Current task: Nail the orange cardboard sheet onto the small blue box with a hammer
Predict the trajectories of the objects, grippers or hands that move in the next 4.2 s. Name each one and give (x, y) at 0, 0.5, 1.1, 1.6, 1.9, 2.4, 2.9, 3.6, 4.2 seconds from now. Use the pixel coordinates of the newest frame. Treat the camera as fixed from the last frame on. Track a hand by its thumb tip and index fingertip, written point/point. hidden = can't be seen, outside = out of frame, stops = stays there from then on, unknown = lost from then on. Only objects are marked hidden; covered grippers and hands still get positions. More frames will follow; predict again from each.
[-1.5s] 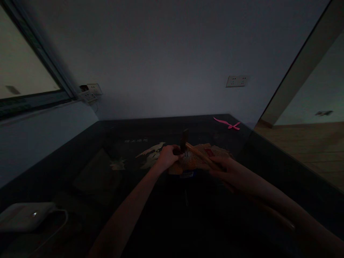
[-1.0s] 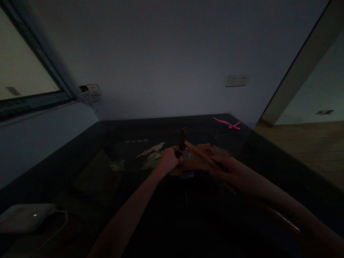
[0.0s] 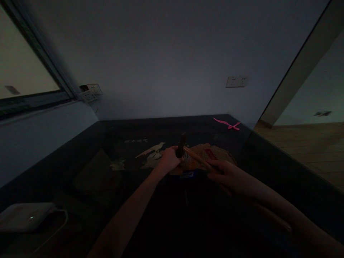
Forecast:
wooden-handled hammer: (207, 166) (210, 163) (208, 166) (211, 162) (219, 164) (228, 166) (227, 166) (225, 165) (224, 167)
small metal nail: (187, 198) (187, 198) (187, 198) (187, 198) (187, 198) hidden hidden (189, 150) (190, 151)
left hand: (181, 159)/(183, 153) (181, 158)/(183, 154) (181, 159)/(183, 154) (181, 158)/(182, 156) (180, 156)/(181, 156) (195, 189)/(200, 189) (190, 198)/(190, 200) (189, 153)/(189, 152) (189, 151)/(189, 150)
right hand: (208, 176)/(203, 174) (209, 174)/(206, 173) (208, 177)/(203, 175) (211, 175)/(207, 173) (218, 176)/(212, 169) (224, 175)/(219, 169) (223, 176)/(219, 172) (223, 176)/(217, 169) (221, 176)/(215, 169)

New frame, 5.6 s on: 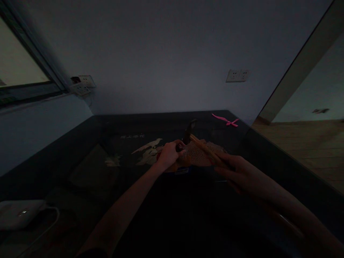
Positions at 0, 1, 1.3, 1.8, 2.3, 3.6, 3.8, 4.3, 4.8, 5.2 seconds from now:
wooden-handled hammer: (214, 156) (213, 159) (212, 161) (213, 160) (213, 157) (224, 159) (222, 160) (218, 160) stops
left hand: (184, 151)/(185, 147) (174, 154)/(174, 150) (174, 152)/(175, 152) (176, 152)/(177, 149) (181, 151)/(182, 149) (189, 185)/(190, 186) (189, 186)/(190, 186) (186, 145)/(186, 145) (186, 148)/(186, 147) (185, 149)/(186, 148)
right hand: (212, 172)/(207, 166) (211, 170)/(205, 166) (209, 171)/(204, 167) (210, 170)/(205, 166) (211, 169)/(206, 166) (221, 164)/(214, 156) (219, 166)/(212, 157) (218, 165)/(211, 160) (217, 165)/(214, 165) (216, 166)/(210, 154)

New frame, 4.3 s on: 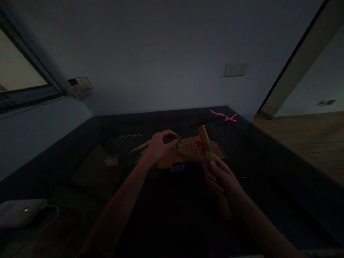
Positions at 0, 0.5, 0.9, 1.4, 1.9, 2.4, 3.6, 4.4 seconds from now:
small metal nail: (178, 140) (180, 145) stops
right hand: (209, 161)/(203, 156) (208, 161)/(206, 161) (206, 162)/(202, 150) (206, 164)/(196, 152) (204, 167)/(197, 159) (206, 167)/(195, 154) (204, 168)/(196, 160) (204, 168)/(196, 158)

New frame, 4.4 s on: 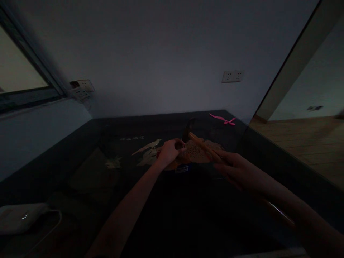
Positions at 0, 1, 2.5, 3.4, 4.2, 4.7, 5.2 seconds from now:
wooden-handled hammer: (214, 155) (211, 156) (214, 154) (223, 157) (228, 169) (246, 191) (235, 197)
orange cardboard sheet: (192, 153) (192, 153) (192, 153) (192, 153) (194, 151) (201, 148) (221, 138)
small blue box: (181, 171) (181, 171) (181, 171) (181, 171) (181, 169) (188, 165) (209, 151)
left hand: (185, 149)/(185, 146) (182, 149)/(183, 147) (185, 148)/(185, 147) (186, 149)/(185, 143) (175, 170)/(172, 148) (184, 163)/(179, 144) (204, 150)/(199, 135)
right hand: (212, 167)/(203, 158) (210, 168)/(200, 159) (212, 166)/(203, 158) (226, 163)/(213, 156) (230, 182)/(220, 171) (256, 200)/(246, 190) (241, 202)/(238, 196)

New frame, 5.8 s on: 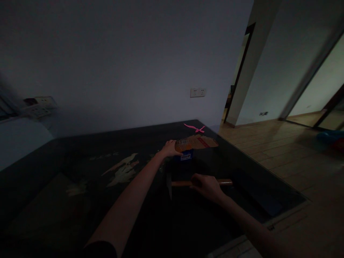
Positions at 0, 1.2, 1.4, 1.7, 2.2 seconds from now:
wooden-handled hammer: (189, 184) (184, 173) stops
left hand: (182, 155)/(178, 143) (157, 210)/(163, 210) (157, 209)/(163, 210) (157, 208)/(163, 208) (157, 206)/(163, 208)
right hand: (192, 187)/(192, 182) (187, 174)/(188, 170) stops

